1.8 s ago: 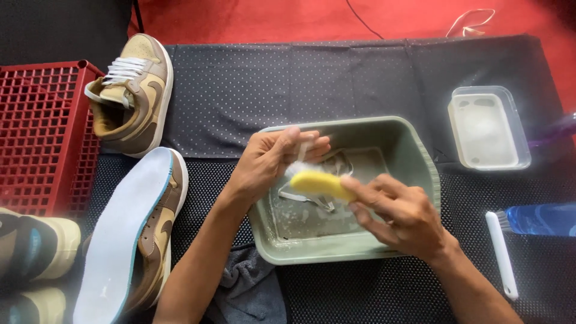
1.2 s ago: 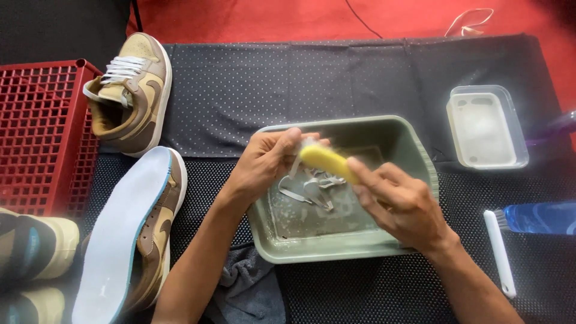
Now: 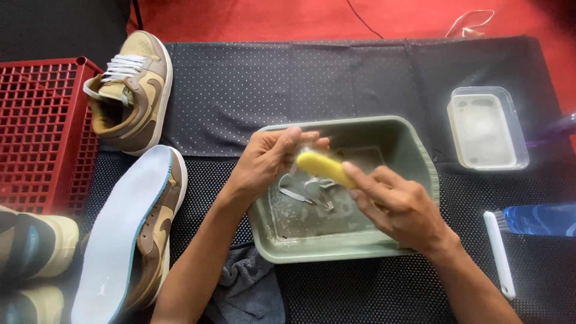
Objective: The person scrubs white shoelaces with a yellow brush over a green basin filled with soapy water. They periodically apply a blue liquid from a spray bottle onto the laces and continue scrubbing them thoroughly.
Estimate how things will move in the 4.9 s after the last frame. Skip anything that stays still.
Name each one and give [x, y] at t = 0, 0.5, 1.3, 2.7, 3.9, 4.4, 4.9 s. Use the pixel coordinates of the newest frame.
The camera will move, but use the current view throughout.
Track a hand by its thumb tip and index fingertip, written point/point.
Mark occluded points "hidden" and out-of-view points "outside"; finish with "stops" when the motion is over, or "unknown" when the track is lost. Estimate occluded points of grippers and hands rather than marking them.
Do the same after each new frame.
yellow scrub brush: [328, 168] [317, 190] [315, 193] [316, 196] [318, 189] [312, 203] [319, 182]
right hand: [358, 191]/[344, 167] [349, 206]/[331, 184] [346, 206]/[329, 188] [350, 209]/[334, 190] [348, 204]/[332, 186] [344, 214]/[325, 197] [353, 203]/[338, 180]

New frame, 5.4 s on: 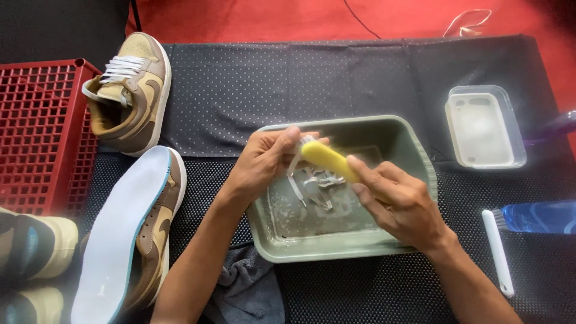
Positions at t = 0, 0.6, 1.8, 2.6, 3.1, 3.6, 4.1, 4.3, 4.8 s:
yellow scrub brush: [332, 161] [320, 183] [322, 183] [322, 181] [320, 182] [314, 204] [313, 197] [326, 170] [318, 189]
right hand: [358, 186]/[348, 160] [351, 198]/[334, 176] [351, 202]/[337, 182] [352, 201]/[336, 180] [352, 199]/[334, 178] [345, 216]/[327, 200] [353, 199]/[339, 178] [356, 193]/[341, 168] [349, 204]/[330, 184]

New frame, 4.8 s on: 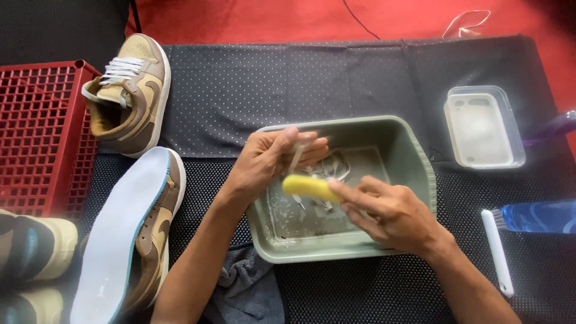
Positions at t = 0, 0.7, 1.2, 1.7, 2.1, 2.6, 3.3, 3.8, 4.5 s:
yellow scrub brush: [317, 189] [328, 169] [317, 196] [312, 199] [312, 198] [322, 183] [315, 189] [333, 163] [313, 196]
right hand: [348, 204]/[329, 184] [357, 193]/[343, 169] [348, 212]/[327, 191] [345, 211]/[327, 193] [347, 211]/[328, 193] [355, 203]/[339, 182] [350, 207]/[331, 184] [360, 192]/[348, 165] [347, 214]/[330, 191]

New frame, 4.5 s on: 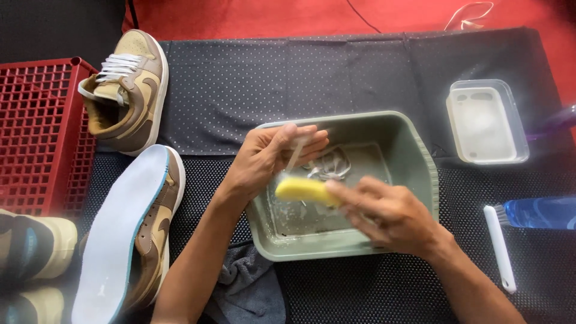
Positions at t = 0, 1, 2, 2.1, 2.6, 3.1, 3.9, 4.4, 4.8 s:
yellow scrub brush: [312, 191] [325, 168] [326, 157] [331, 151] [325, 157] [309, 197] [313, 193] [324, 174] [316, 182]
white shoelace: [294, 156] [289, 167] [288, 163] [292, 156] [289, 161] [291, 150] [293, 152] [296, 148] [297, 150]
right hand: [347, 209]/[329, 187] [356, 194]/[339, 168] [359, 187]/[346, 162] [361, 178]/[349, 154] [357, 184]/[342, 157] [342, 205]/[324, 191] [346, 204]/[326, 186] [357, 195]/[341, 172] [352, 201]/[337, 179]

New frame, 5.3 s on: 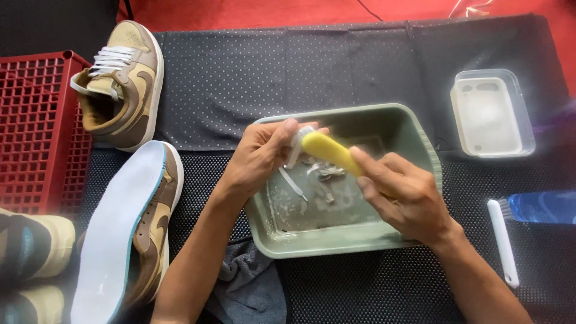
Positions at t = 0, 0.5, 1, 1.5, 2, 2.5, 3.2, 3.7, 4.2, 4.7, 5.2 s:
yellow scrub brush: [333, 152] [322, 175] [312, 197] [312, 186] [330, 156] [326, 162] [329, 157] [325, 162] [313, 187] [314, 181] [330, 155]
right hand: [364, 181]/[351, 154] [356, 194]/[338, 171] [347, 207]/[323, 190] [348, 200]/[328, 180] [360, 182]/[347, 156] [358, 187]/[343, 161] [360, 185]/[349, 158] [358, 187]/[342, 162] [348, 201]/[326, 181] [351, 195]/[333, 175] [361, 184]/[350, 158]

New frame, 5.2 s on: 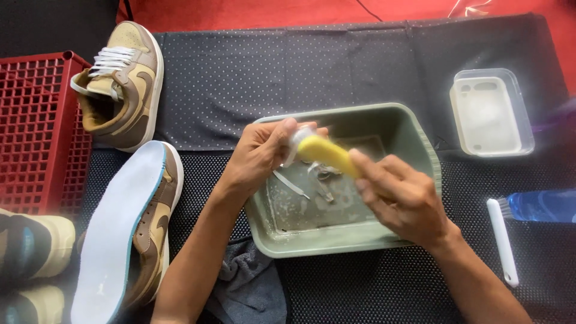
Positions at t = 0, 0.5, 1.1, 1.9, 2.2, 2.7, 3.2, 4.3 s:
yellow scrub brush: [330, 155] [326, 162] [313, 183] [314, 181] [319, 174] [311, 191] [331, 152] [325, 161]
right hand: [361, 183]/[351, 157] [358, 186]/[343, 161] [350, 199]/[332, 177] [350, 198]/[335, 175] [355, 190]/[337, 170] [349, 203]/[331, 183] [364, 180]/[350, 155] [358, 188]/[346, 162]

